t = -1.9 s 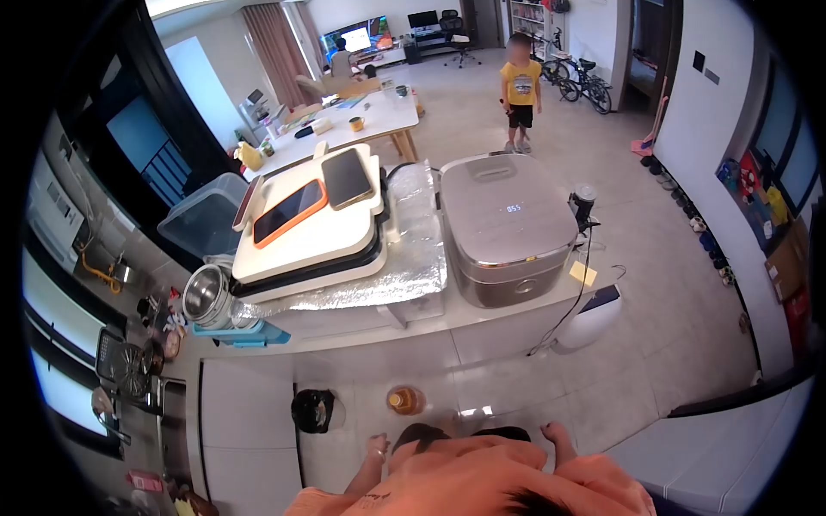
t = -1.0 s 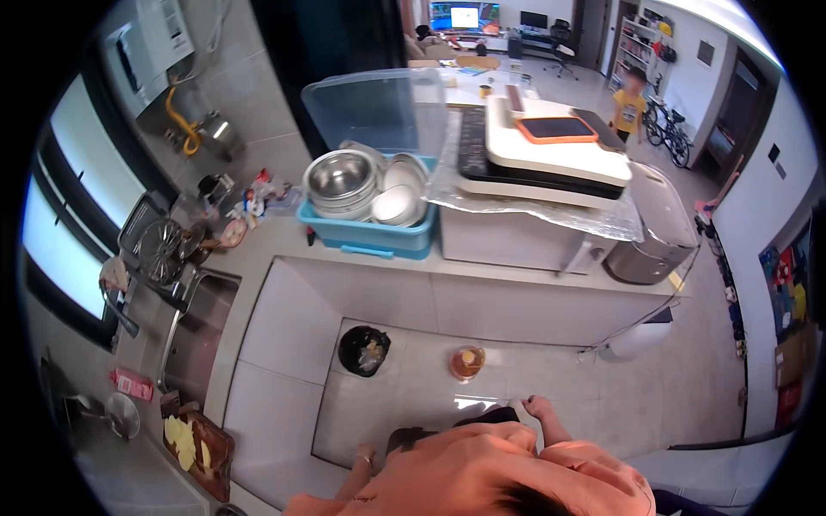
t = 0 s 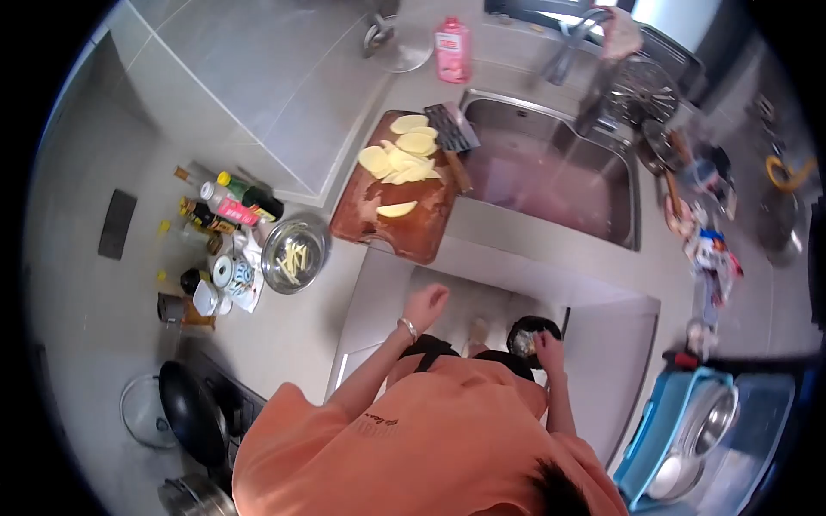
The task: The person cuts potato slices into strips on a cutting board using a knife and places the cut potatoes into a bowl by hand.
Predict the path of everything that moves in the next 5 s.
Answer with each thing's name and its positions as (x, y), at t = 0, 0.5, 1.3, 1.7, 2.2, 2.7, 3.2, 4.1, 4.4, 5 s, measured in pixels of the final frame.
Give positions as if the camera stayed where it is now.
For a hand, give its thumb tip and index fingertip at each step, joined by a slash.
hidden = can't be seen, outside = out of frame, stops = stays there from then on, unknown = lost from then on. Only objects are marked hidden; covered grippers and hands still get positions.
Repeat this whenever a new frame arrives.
cleaver with wooden handle: (452, 137) (452, 137) (456, 121) (439, 144) (402, 204) (402, 201) (399, 206) (402, 201) (387, 208) (400, 206)
left hand: (445, 298)/(444, 293) (401, 213)/(397, 193) (403, 211)/(404, 204) (398, 223)/(393, 205) (398, 225)/(397, 210) stops
right hand: (535, 334)/(539, 339) (458, 182)/(463, 171) (464, 152)/(467, 131) (469, 162)/(461, 150) (437, 198)/(432, 191) (438, 197)/(438, 193) (447, 204)/(441, 196) (452, 195)/(447, 190) (434, 206)/(431, 200) (447, 203)/(446, 196)

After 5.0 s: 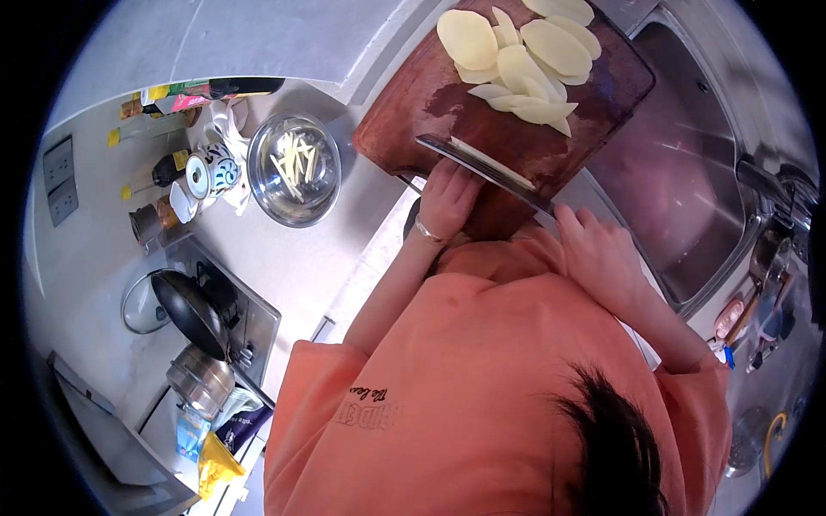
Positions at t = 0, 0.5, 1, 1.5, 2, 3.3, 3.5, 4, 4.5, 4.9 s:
cleaver with wooden handle: (488, 174) (495, 180) (465, 150) (485, 165) (493, 177) (505, 143) (506, 144) (498, 153) (498, 142) (494, 148)
stack of potato pieces: (487, 163) (487, 164) (480, 152) (486, 160) (489, 163) (488, 143) stops
left hand: (473, 188)/(480, 170) (475, 188)/(479, 171) (475, 185)/(479, 166) (472, 190)/(480, 167) (471, 191)/(478, 170) (480, 184)/(489, 157) (482, 180)/(490, 153) (489, 174)/(492, 157) stops
right hand: (563, 237)/(568, 224) (571, 247)/(573, 237) (536, 203)/(541, 191) (552, 230)/(560, 217) (569, 245)/(572, 233) (563, 201)/(571, 196) (563, 206)/(572, 200) (559, 230)/(563, 215) (554, 209)/(562, 201) (552, 213)/(557, 201)

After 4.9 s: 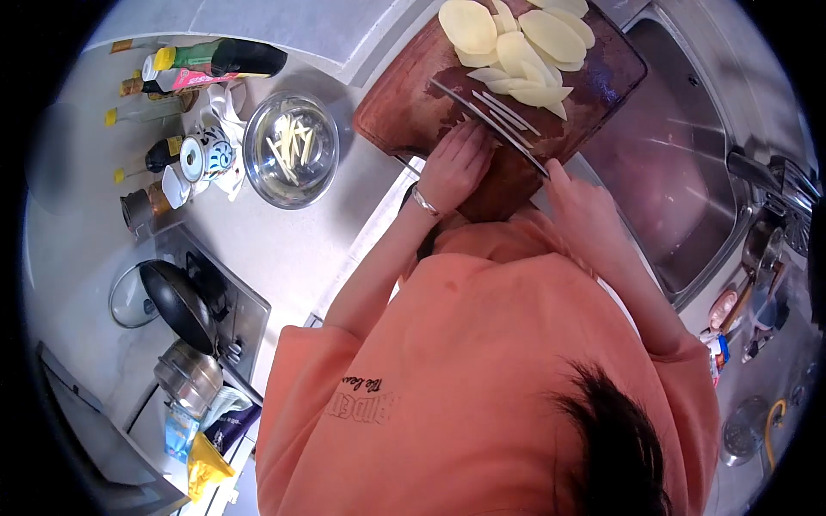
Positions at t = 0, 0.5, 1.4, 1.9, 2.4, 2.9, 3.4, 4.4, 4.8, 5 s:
cleaver with wooden handle: (493, 126) (494, 123) (485, 123) (479, 108) (482, 129) (486, 136) (490, 112) (478, 123) (479, 137) (469, 131)
left hand: (487, 155)/(488, 138) (483, 156)/(484, 141) (481, 159)/(484, 142) (479, 161)/(484, 144) (480, 163)/(482, 144) (482, 161)/(480, 140) (480, 161)/(482, 139) (461, 171)/(472, 147) stops
right hand: (551, 190)/(555, 179) (552, 186)/(561, 178) (546, 180)/(553, 174) (536, 171)/(541, 163) (544, 185)/(552, 177) (553, 193)/(558, 181) (544, 175)/(551, 165) (534, 181)/(543, 174) (535, 199)/(542, 190) (524, 189)/(533, 181)

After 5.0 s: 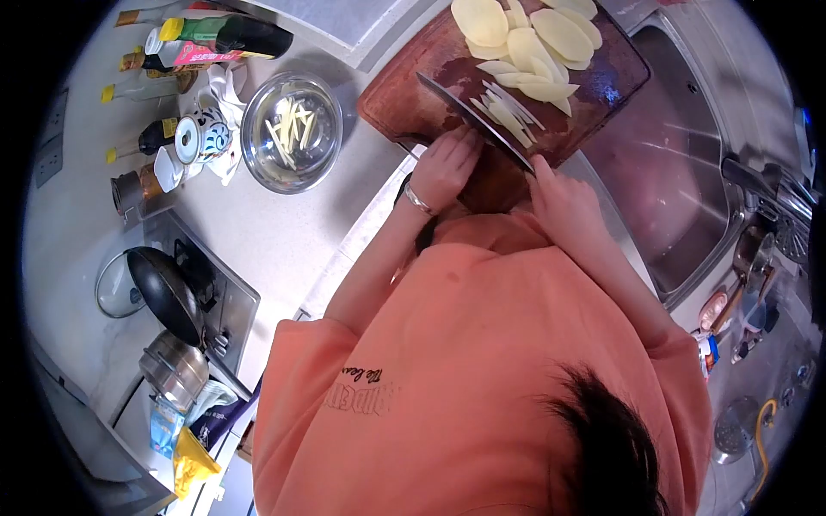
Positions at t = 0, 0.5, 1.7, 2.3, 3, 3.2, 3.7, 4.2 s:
cleaver with wooden handle: (478, 120) (474, 125) (568, 89) (570, 92) (564, 91) (551, 89) (379, 143) (308, 160)
stack of potato pieces: (505, 119) (505, 118) (502, 116) (499, 109) (520, 129) (515, 125) (409, 120) (312, 128)
left hand: (467, 163)/(478, 138) (464, 164)/(473, 137) (475, 111)/(484, 102) (470, 96)/(472, 88) (504, 128)/(508, 120) (485, 128)/(485, 119) (286, 132)/(270, 112) (290, 150)/(287, 135)
right hand: (529, 181)/(538, 173) (526, 184)/(535, 177) (606, 162)/(617, 164) (608, 166)/(617, 166) (605, 164)/(614, 163) (601, 162)/(608, 158) (471, 150)/(452, 132) (359, 138)/(333, 127)

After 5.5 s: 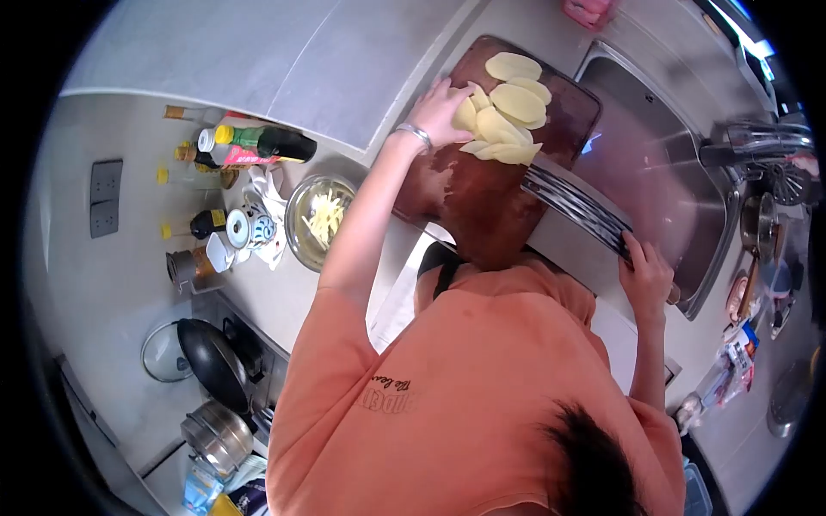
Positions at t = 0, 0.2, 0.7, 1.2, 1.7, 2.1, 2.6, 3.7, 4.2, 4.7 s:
cleaver with wooden handle: (578, 210) (580, 210) (599, 189) (561, 191) (551, 185) (548, 186) (540, 184) (489, 188) (487, 212) (483, 188)
narrow potato slice: (514, 157) (514, 157) (533, 160) (496, 206) (496, 204) (498, 203) (487, 208) (477, 202) stops
half-moon potato slice: (518, 151) (518, 151) (528, 155) (489, 200) (489, 191) (488, 178) stops
left hand: (467, 129)/(467, 86) (470, 141)/(474, 102) (513, 167)/(516, 149) (473, 212)/(479, 195) (471, 199)/(479, 187) (491, 214)/(494, 198) (478, 216)/(471, 208) (484, 225)/(481, 212) stops
right hand: (626, 256)/(628, 231) (626, 261)/(629, 235) (639, 242)/(643, 217) (609, 238)/(611, 217) (600, 230)/(602, 213) (597, 227)/(599, 213) (593, 226)/(594, 212) (545, 224)/(540, 207) (552, 249)/(543, 228) (539, 237)/(535, 220)

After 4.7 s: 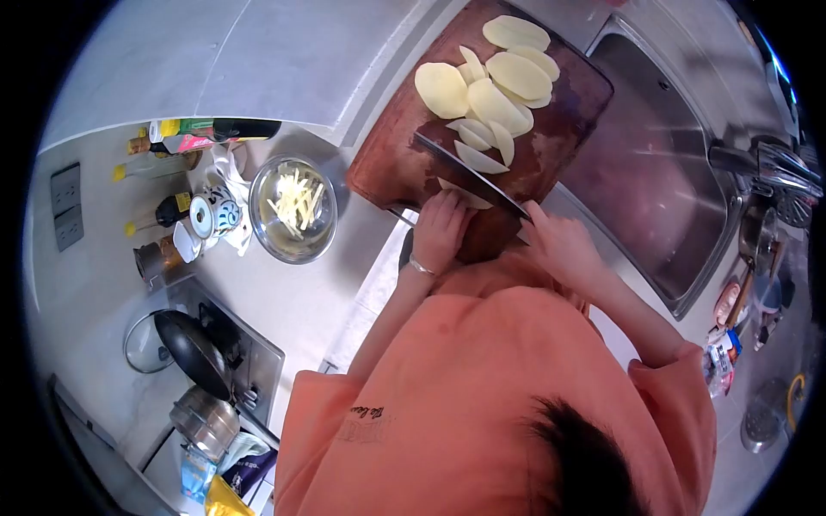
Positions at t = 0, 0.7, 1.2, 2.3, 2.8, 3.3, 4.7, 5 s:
cleaver with wooden handle: (471, 174) (466, 206) (470, 211) (465, 210) (468, 200) (459, 191) (479, 170) (471, 183)
narrow potato slice: (466, 196) (467, 199) (472, 202) (472, 204) (463, 195) (461, 190) hidden (492, 182)
half-moon potato slice: (480, 160) (480, 160) (480, 160) (480, 160) (480, 160) (480, 160) (466, 188) (463, 183)
left hand: (470, 214)/(466, 199) (464, 217)/(462, 205) (461, 219)/(463, 206) (455, 229)/(459, 206) (455, 231)/(458, 206) (455, 226)/(460, 204) (454, 201)/(451, 184) (461, 213)/(463, 198)
right hand: (532, 236)/(530, 216) (535, 255)/(533, 236) (541, 261)/(538, 242) (532, 256)/(529, 239) (524, 247)/(525, 234) (515, 238)/(520, 227) (533, 221)/(540, 212) (526, 234)/(531, 225)

